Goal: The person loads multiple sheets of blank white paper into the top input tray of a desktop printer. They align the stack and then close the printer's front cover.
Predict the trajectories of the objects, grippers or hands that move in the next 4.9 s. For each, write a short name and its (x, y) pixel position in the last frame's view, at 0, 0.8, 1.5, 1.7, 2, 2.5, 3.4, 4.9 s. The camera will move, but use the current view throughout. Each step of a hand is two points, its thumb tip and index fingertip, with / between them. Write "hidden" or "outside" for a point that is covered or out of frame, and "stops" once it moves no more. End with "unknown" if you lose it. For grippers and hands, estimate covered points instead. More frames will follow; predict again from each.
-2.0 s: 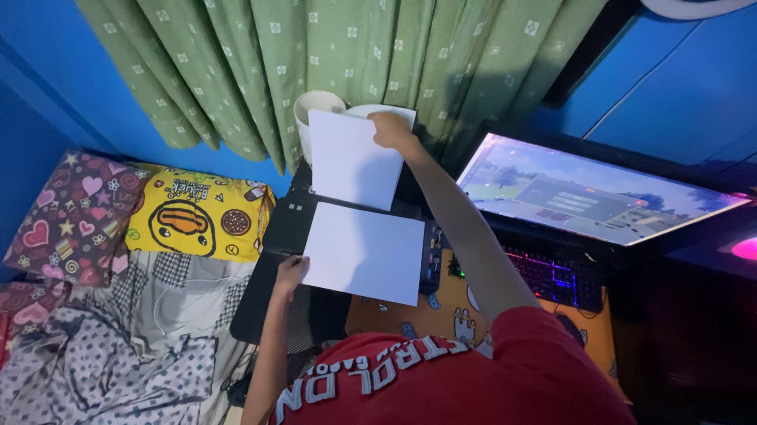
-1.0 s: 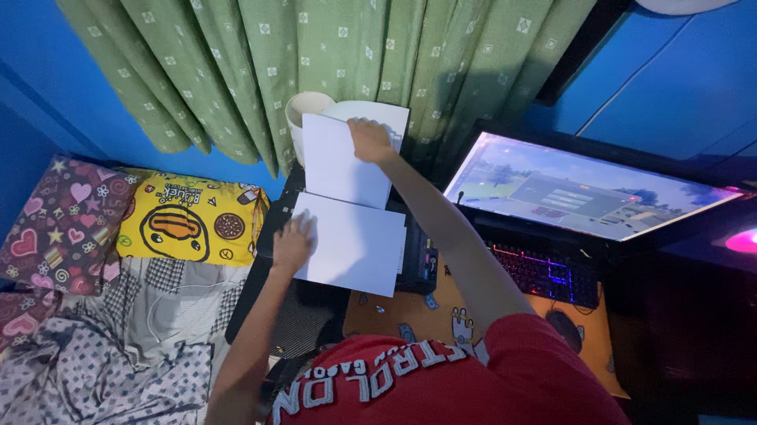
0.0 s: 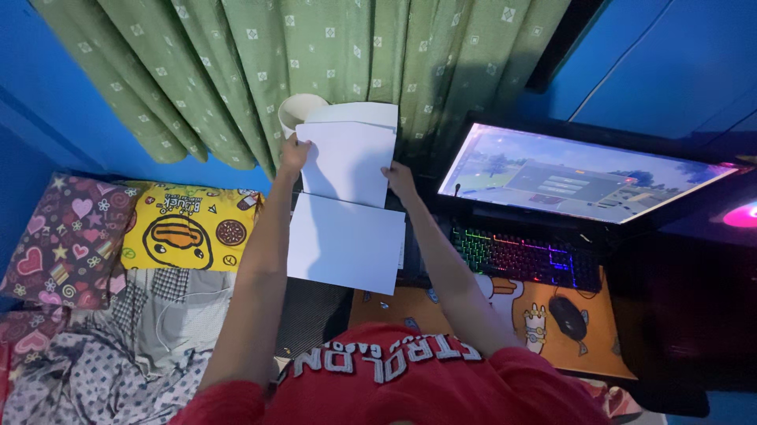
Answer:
thick stack of white paper: (348, 158) (349, 161) (347, 158) (342, 158) (345, 117) (358, 187) (504, 141) (501, 175)
left hand: (312, 137)/(311, 127) (326, 147)/(294, 129) (314, 154)/(298, 150) (318, 171)/(308, 158) (307, 125)/(300, 113) (306, 185)/(325, 181) (341, 193)/(339, 195) (363, 203)/(352, 202)
right hand: (377, 165)/(377, 163) (375, 173)/(384, 169) (373, 176)/(384, 177) (370, 174)/(370, 173) (377, 136)/(374, 136) (399, 163)/(393, 157) (543, 166)/(544, 156) (532, 201)/(537, 187)

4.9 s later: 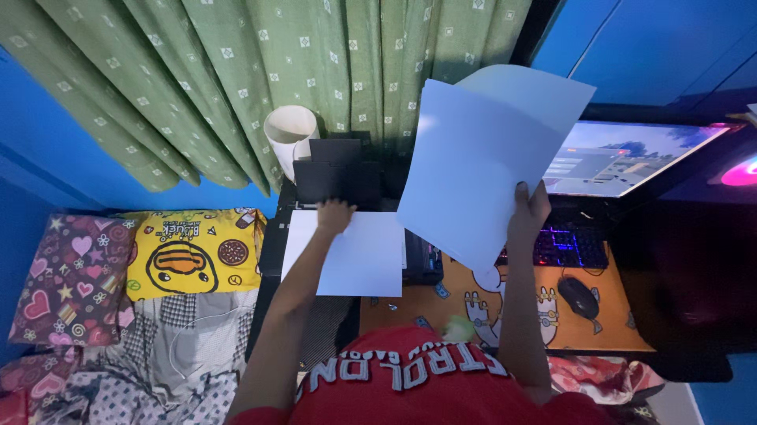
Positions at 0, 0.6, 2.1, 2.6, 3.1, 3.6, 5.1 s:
thick stack of white paper: (487, 163) (516, 164) (337, 199) (334, 198) (336, 192) (329, 157) (319, 150)
left hand: (357, 208)/(346, 209) (350, 200)/(339, 201) (307, 209)/(301, 196) (306, 192)/(290, 169) (307, 193)/(297, 179) (297, 179)/(299, 188) (295, 174)/(288, 171)
right hand: (521, 185)/(524, 171) (551, 187)/(558, 171) (365, 208)/(367, 201) (364, 198)/(365, 183) (362, 189)/(365, 177) (360, 169)/(365, 165) (342, 156)/(352, 149)

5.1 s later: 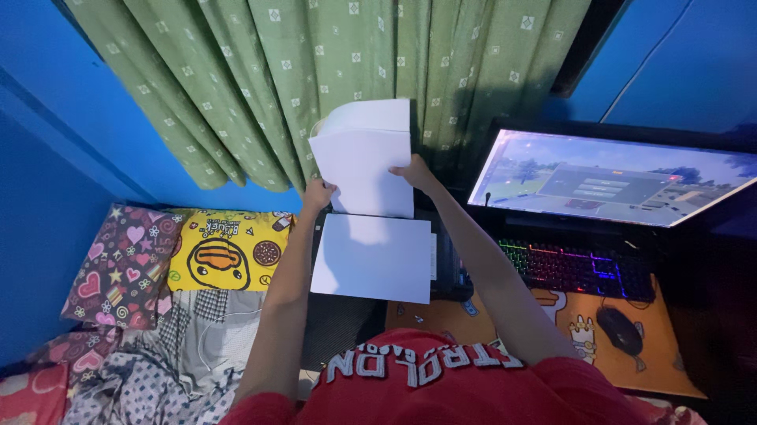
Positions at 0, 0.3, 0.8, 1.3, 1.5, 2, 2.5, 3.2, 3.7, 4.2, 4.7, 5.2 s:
thick stack of white paper: (365, 161) (371, 160) (372, 161) (377, 160) (379, 158) (375, 162) (376, 173) (383, 171) (391, 175) (384, 169) stops
thin bunch of white paper sheets: (373, 257) (373, 257) (373, 257) (373, 257) (373, 257) (373, 257) (373, 257) (373, 257) (373, 257) (373, 257) (373, 257) (395, 251)
left hand: (341, 182)/(334, 179) (339, 185)/(336, 184) (339, 184)/(335, 180) (329, 168)/(331, 169) (330, 169)/(333, 170) (331, 167)/(334, 166) (324, 164)/(326, 151) (349, 185)/(352, 191) (346, 164)/(353, 171) (333, 157)/(334, 151) (334, 216)/(332, 210) (364, 293)/(368, 285)
right hand: (388, 168)/(397, 162) (398, 176)/(398, 174) (401, 183)/(400, 178) (400, 197)/(397, 192) (401, 200)/(402, 195) (398, 193)/(401, 182) (404, 157)/(400, 153) (413, 146)/(413, 149) (407, 163)/(403, 157) (429, 146)/(426, 141) (429, 266)/(442, 256) (432, 272)/(440, 258)

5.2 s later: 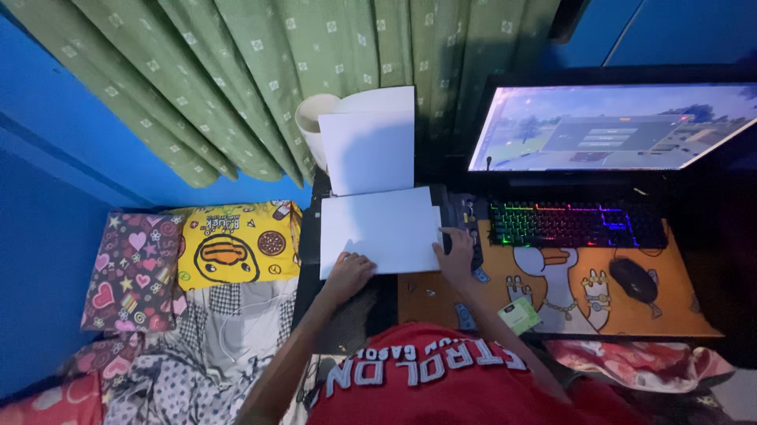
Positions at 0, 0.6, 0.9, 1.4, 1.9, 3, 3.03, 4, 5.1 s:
thin bunch of white paper sheets: (380, 231) (381, 221) (376, 197) (394, 174) (377, 138) (397, 250) (397, 249) (393, 237) (328, 254)
single white paper sheet: hidden hidden hidden hidden hidden hidden hidden (450, 224) (376, 128)
left hand: (370, 275)/(373, 266) (348, 234)/(351, 227) (330, 203)/(333, 203) (348, 186)/(349, 183) (335, 149)/(315, 136) (360, 251)/(353, 244) (360, 251)/(353, 244) (364, 241)/(360, 238) (298, 252)/(288, 253)
right hand: (435, 245)/(442, 231) (438, 221)/(440, 196) (423, 183)/(431, 178) (455, 145)/(452, 126) (422, 120)/(428, 104) (426, 228)/(430, 214) (426, 228)/(430, 214) (452, 210)/(453, 206) (414, 108)/(412, 99)

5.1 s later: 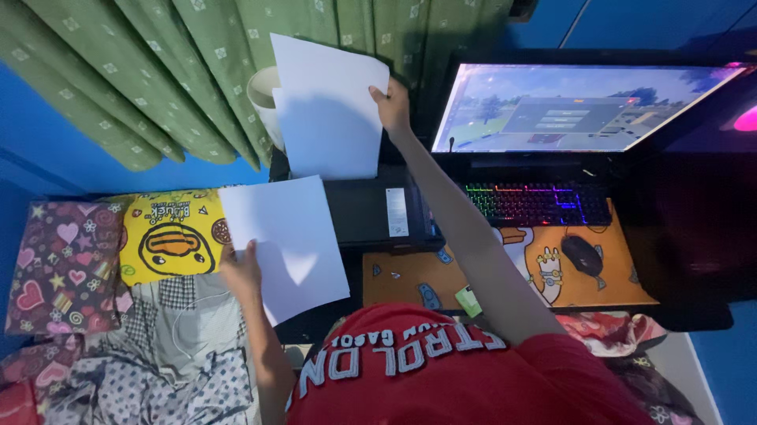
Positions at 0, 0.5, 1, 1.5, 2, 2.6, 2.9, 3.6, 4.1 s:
thin bunch of white paper sheets: (286, 246) (255, 264) (290, 245) (315, 235) (284, 249) (245, 286) (245, 287) (195, 310) (212, 293)
single white paper sheet: (331, 109) (329, 125) (327, 128) (327, 128) (327, 128) hidden hidden hidden hidden
single white paper sheet: hidden hidden hidden hidden (338, 207) (330, 126) (329, 130) (321, 129) (321, 135)
left hand: (253, 245)/(241, 246) (220, 263)/(207, 267) (267, 245)/(255, 236) (291, 236)/(284, 229) (258, 241)/(256, 254) (209, 276)/(202, 283) (208, 281)/(205, 291) (169, 308)/(169, 315) (184, 292)/(182, 298)
right hand: (372, 89)/(369, 79) (366, 105)/(362, 100) (357, 138)/(367, 120) (366, 191)/(370, 183) (378, 158)/(382, 154) (366, 76)/(378, 62) (373, 86)/(362, 83) (363, 80)/(352, 80) (363, 87)/(353, 87)

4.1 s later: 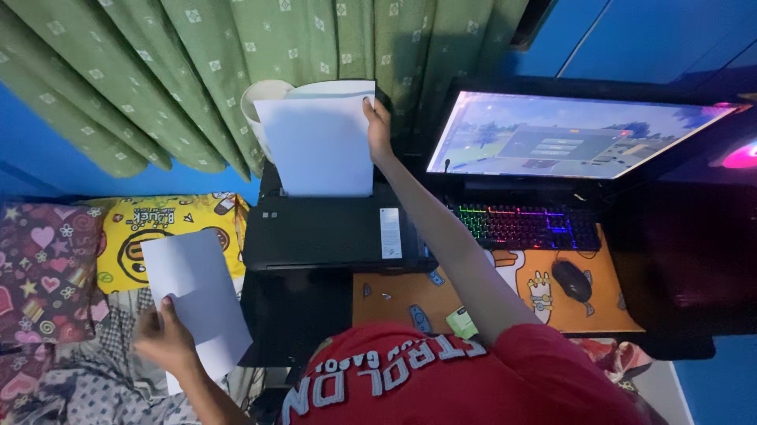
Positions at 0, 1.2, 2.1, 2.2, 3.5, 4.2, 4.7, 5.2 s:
thin bunch of white paper sheets: (198, 305) (307, 206) (331, 144) stops
left hand: (169, 304)/(166, 310) (256, 184)/(249, 181) (280, 140)/(274, 139) (279, 140)/(272, 138) (291, 153)/(276, 144) (300, 216)/(293, 202) (299, 254)/(304, 279) (289, 261)/(298, 281)
right hand: (365, 101)/(354, 99) (361, 172)/(361, 157) (376, 135)/(374, 131) (374, 136)/(373, 132) (363, 148)/(398, 136) (405, 197)/(412, 182) (391, 230)/(393, 250) (386, 237)/(387, 255)

